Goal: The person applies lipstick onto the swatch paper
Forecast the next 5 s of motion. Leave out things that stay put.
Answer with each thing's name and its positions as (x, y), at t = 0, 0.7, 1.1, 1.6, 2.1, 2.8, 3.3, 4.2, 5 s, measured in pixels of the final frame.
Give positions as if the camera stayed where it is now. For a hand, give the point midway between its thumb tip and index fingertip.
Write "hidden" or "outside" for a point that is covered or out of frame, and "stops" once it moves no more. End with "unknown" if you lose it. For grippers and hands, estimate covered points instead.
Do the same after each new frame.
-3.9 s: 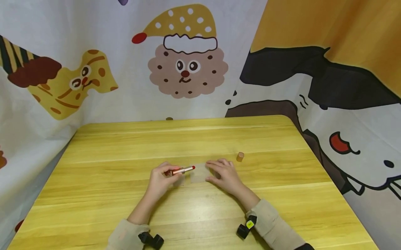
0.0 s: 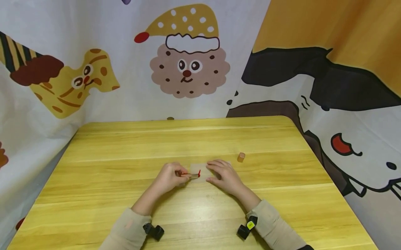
red lipstick in rose-gold tube: (188, 175) (187, 174) (185, 170) (181, 170) (177, 169) (168, 170) (162, 171) (156, 173) (158, 173)
left hand: (189, 178) (188, 176) (185, 173) (180, 172) (176, 172) (167, 172) (161, 173) (154, 174) (157, 174)

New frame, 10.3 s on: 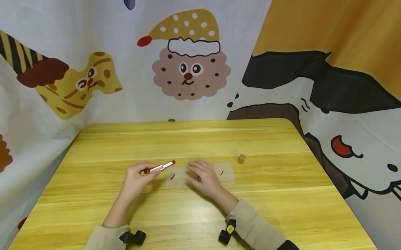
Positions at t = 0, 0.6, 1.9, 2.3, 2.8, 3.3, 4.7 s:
red lipstick in rose-gold tube: (161, 167) (168, 163) (188, 161) (196, 160) (200, 160) (201, 162) (201, 163)
left hand: (160, 170) (166, 167) (186, 164) (194, 164) (198, 164) stops
right hand: (187, 174) (192, 167) (200, 161) (202, 159) stops

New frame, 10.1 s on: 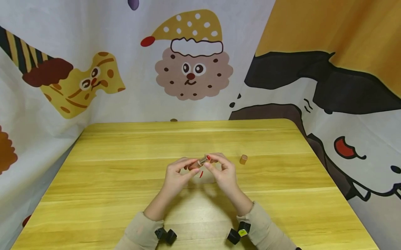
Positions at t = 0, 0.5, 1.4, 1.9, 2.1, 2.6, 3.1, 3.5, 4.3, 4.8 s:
rose-gold lipstick cap: (243, 159) (243, 159) (243, 159) (243, 159) (243, 159) (243, 160) (243, 159) (244, 158) (245, 150) (245, 145)
right hand: (207, 161) (219, 151) (241, 146) (247, 150) (247, 152) (245, 156) (246, 158) (246, 156) (249, 148) (251, 144)

